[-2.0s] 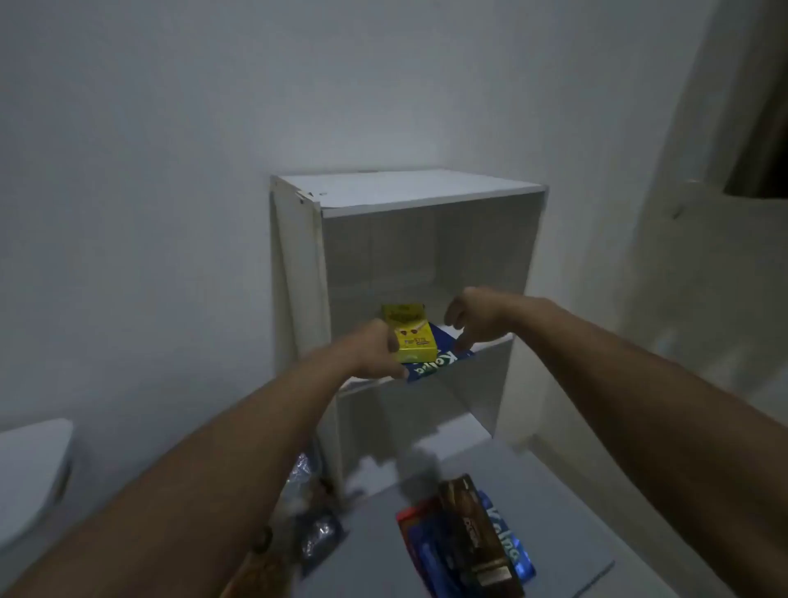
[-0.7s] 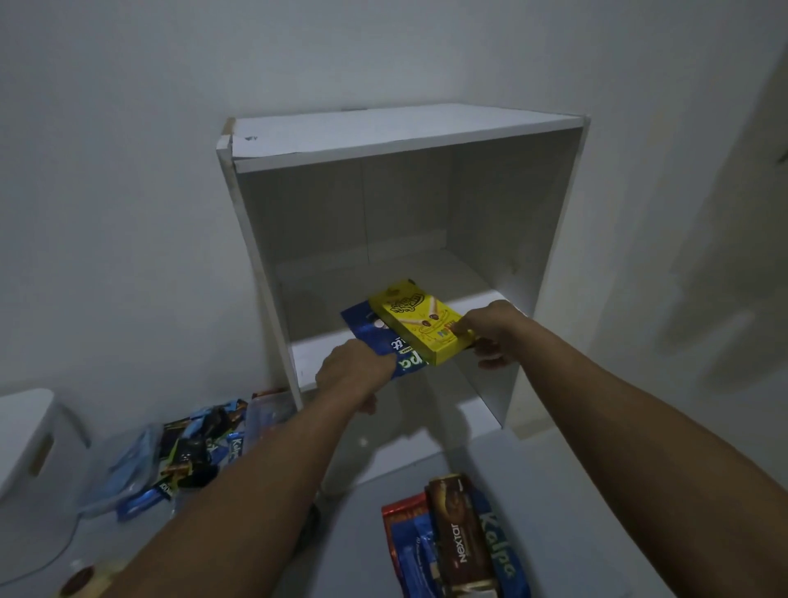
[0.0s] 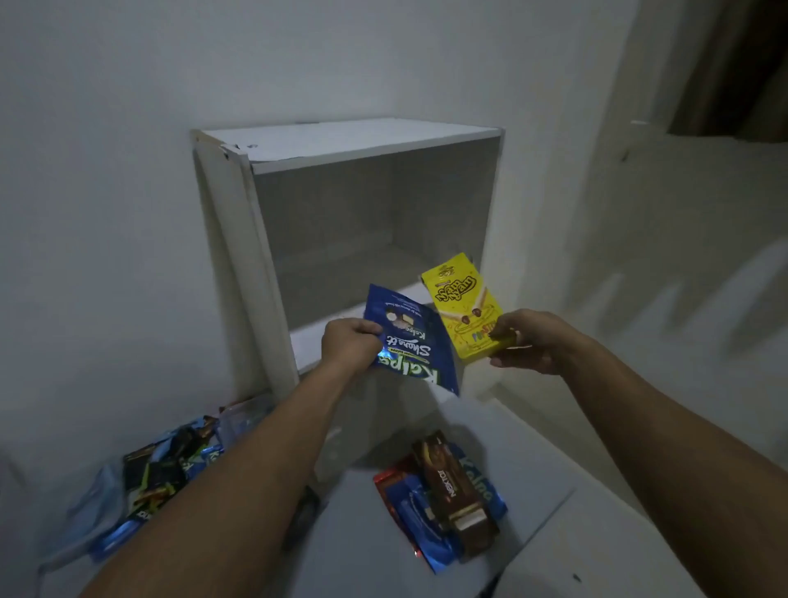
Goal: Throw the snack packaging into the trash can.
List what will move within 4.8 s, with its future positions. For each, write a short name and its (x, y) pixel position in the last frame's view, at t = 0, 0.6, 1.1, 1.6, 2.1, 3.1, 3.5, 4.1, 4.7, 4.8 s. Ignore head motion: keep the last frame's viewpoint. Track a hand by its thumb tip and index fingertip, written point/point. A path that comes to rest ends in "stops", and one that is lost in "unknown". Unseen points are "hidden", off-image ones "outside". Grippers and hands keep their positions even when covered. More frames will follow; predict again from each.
yellow snack box: (465, 307) (683, 497) outside outside hidden hidden hidden hidden hidden hidden
blue Kalpa snack pouch: (412, 338) (538, 460) outside outside outside stops
brown Nextar snack box: (452, 492) (452, 492) (452, 492) (452, 492) (452, 492) (452, 492) (444, 479) (472, 466) (729, 592) outside
bunch of blue and red snack wrappers: (419, 514) (419, 514) (419, 514) (419, 514) (419, 514) (419, 514) (421, 515) (440, 508) (633, 554) (661, 581)
left hand: (375, 348)/(385, 333) (538, 461)/(552, 441) outside outside outside (456, 465)/(452, 460) (403, 484)/(395, 474) (427, 476)/(415, 472) (596, 521)/(598, 522) (627, 546)/(626, 544)
right hand: (492, 336)/(491, 333) (702, 532)/(724, 538) outside outside outside (501, 478)/(518, 481) (435, 504)/(462, 471) (462, 483)/(490, 464) outside/(753, 595) outside

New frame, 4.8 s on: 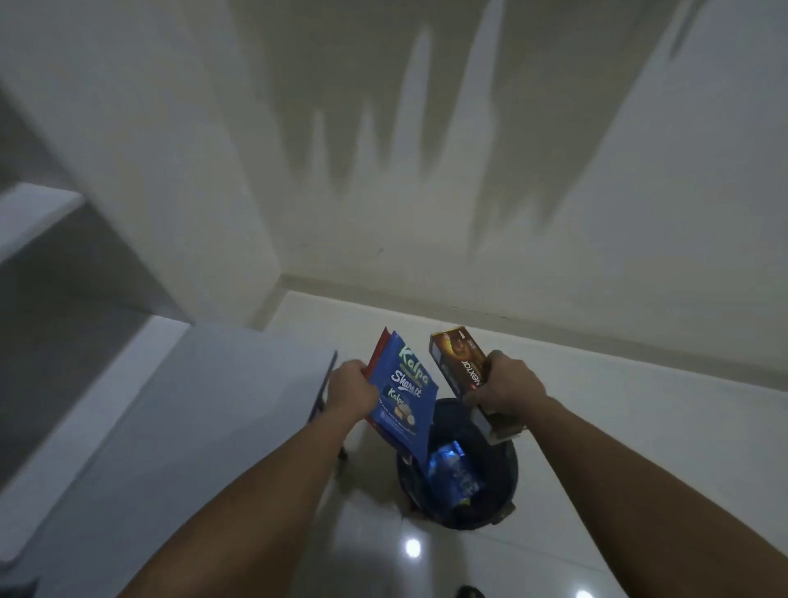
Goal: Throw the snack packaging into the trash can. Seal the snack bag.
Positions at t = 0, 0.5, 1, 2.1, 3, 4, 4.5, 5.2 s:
brown Nextar snack box: (472, 376) (505, 436) (469, 450) (479, 556) hidden hidden hidden hidden
bunch of blue and red snack wrappers: (403, 395) (450, 435) (447, 447) (455, 547) hidden hidden hidden hidden
left hand: (371, 387)/(373, 384) (443, 430)/(436, 425) (443, 453)/(430, 445) (295, 431)/(262, 399) outside outside outside unknown
right hand: (460, 402)/(483, 372) (500, 450)/(519, 430) (474, 450)/(495, 440) (345, 398)/(352, 347) outside outside outside outside

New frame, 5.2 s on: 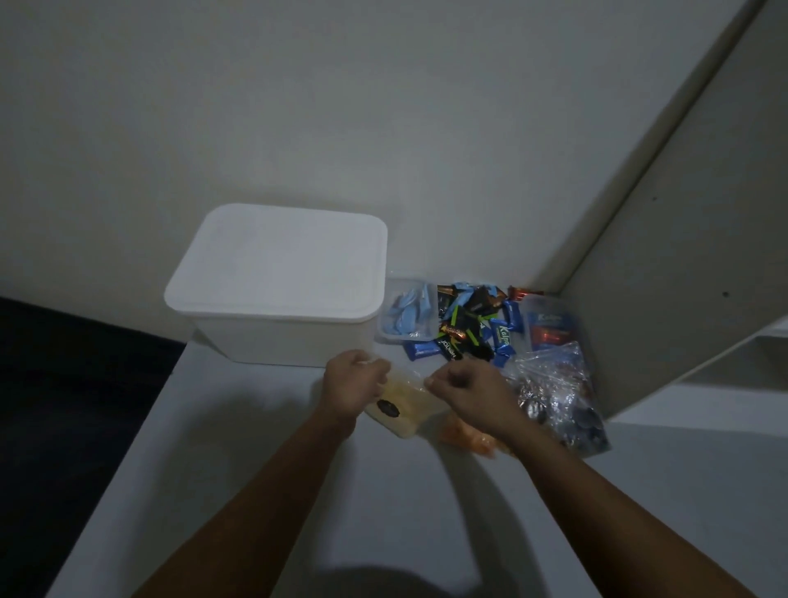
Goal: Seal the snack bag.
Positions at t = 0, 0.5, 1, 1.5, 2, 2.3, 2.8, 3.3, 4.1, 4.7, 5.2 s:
clear zip bag of yellow snacks: (398, 402) (402, 382) (405, 378) (414, 362) (414, 341) (419, 345) (419, 344) (416, 353) (410, 339) (422, 329) (430, 326)
left hand: (384, 365)/(382, 364) (382, 360)/(385, 345) (390, 331)/(389, 327) (391, 312)/(390, 310) (403, 295)/(403, 294) (418, 297)/(416, 294) (421, 292)/(422, 290) (426, 296)/(425, 296) (422, 288)/(417, 283) (398, 265)/(407, 269) (426, 267)/(420, 303)
right hand: (427, 377)/(428, 387) (429, 348)/(429, 354) (437, 343)/(445, 344) (450, 319)/(453, 316) (447, 300)/(452, 300) (447, 297)/(450, 299) (447, 292)/(445, 296) (439, 296)/(436, 300) (461, 297)/(464, 292) (477, 290)/(478, 283) (465, 297)/(465, 284)

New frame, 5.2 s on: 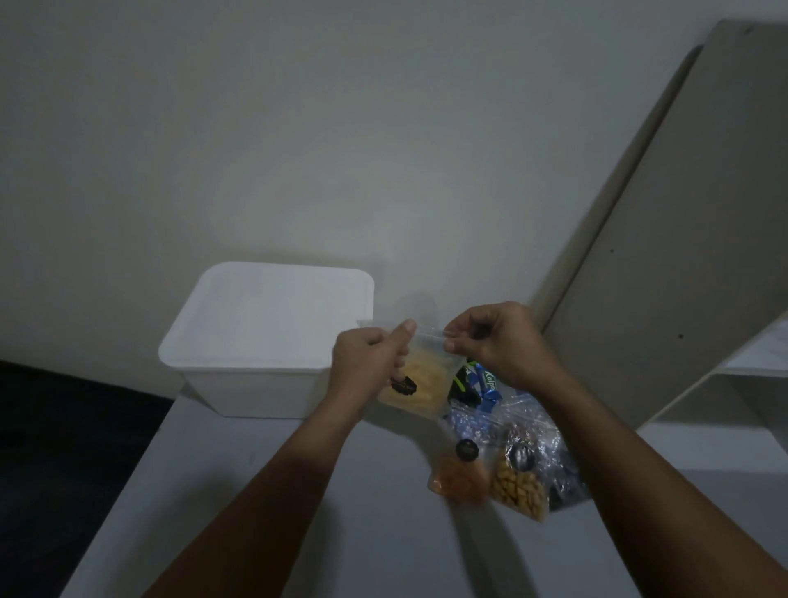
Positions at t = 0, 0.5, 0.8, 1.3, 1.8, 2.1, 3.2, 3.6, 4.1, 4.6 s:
clear zip bag of yellow snacks: (415, 375) (414, 384) (417, 387) (414, 403) (391, 423) (370, 441) (369, 429) (379, 432) stops
clear zip bag of orange snacks: (463, 465) (463, 465) (463, 465) (463, 465) (463, 465) (463, 465) (463, 465) (463, 465) (465, 456) (458, 448)
left hand: (408, 320)/(404, 353) (417, 338)/(422, 346) (410, 345)/(415, 355) (381, 345)/(380, 354) (372, 374)/(373, 375) (344, 399)/(343, 404) (351, 392)/(335, 379) (453, 448)/(443, 441) (470, 455)/(444, 438) (451, 404)/(447, 428)
right hand: (445, 346)/(445, 334) (441, 341)/(442, 346) (438, 343)/(438, 352) (436, 352)/(438, 363) (434, 381)/(445, 392) (414, 402)/(420, 403) (433, 386)/(430, 376) (492, 448)/(487, 442) (489, 455)/(493, 449) (482, 460)/(486, 460)

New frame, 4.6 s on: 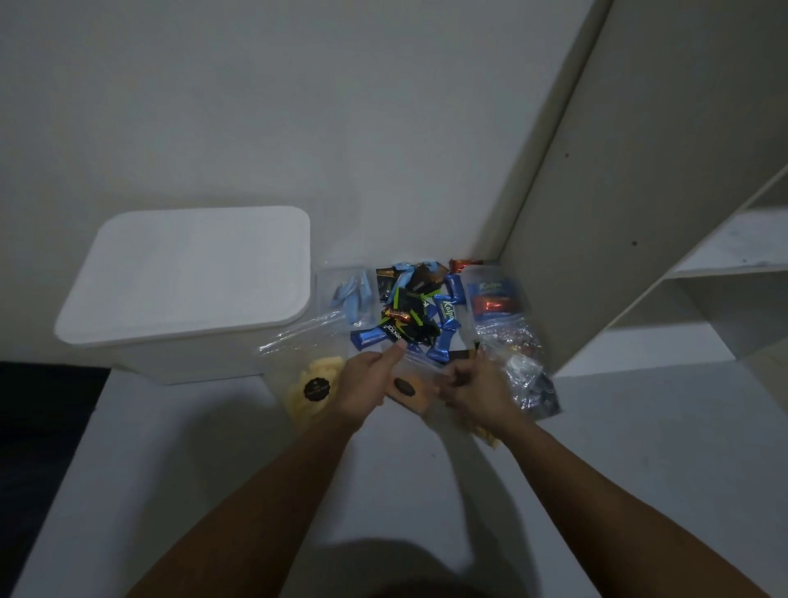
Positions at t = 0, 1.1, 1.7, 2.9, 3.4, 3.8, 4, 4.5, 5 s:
clear zip bag of orange snacks: (411, 386) (410, 359) (398, 338) (411, 327) stops
left hand: (401, 343)/(399, 367) (387, 327)/(389, 321) (385, 301)/(383, 295) (393, 277)/(393, 275) (396, 272)/(398, 268) (408, 276)/(409, 272) (409, 274)/(407, 274) (408, 277)/(406, 276) (412, 281)/(406, 278)
right hand: (438, 392)/(441, 392) (433, 321)/(435, 333) (421, 308)/(425, 307) (423, 279)/(425, 281) (423, 277)/(425, 280) (426, 273)/(427, 281) (419, 276)/(422, 278) (420, 279)/(424, 277) (426, 281)/(430, 278)

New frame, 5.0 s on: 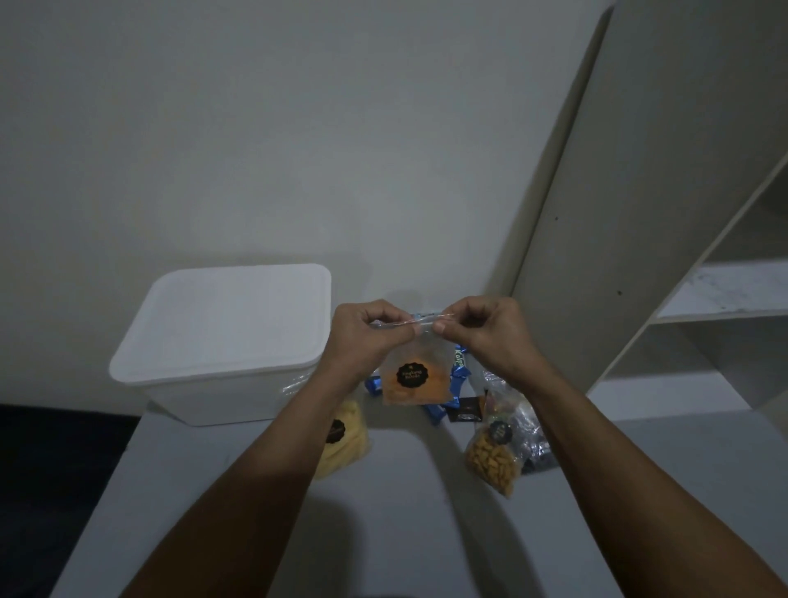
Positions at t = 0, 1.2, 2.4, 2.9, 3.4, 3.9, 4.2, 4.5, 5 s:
clear zip bag of orange snacks: (415, 366) (411, 360) (399, 411) (396, 405) (381, 444) (339, 453) (341, 453) (354, 460) (354, 460)
left hand: (420, 326)/(415, 323) (394, 325)/(394, 322) (390, 395)/(390, 396) (394, 395)/(399, 397) (374, 399)/(374, 408) (323, 432)/(320, 435) (332, 424)/(315, 412) (376, 404)/(366, 385) (494, 449)/(483, 424)
right hand: (433, 326)/(436, 323) (433, 328)/(441, 326) (404, 359)/(407, 341) (410, 377)/(407, 381) (398, 385)/(393, 382) (372, 410)/(363, 413) (375, 407)/(371, 393) (427, 397)/(424, 388) (531, 412)/(539, 406)

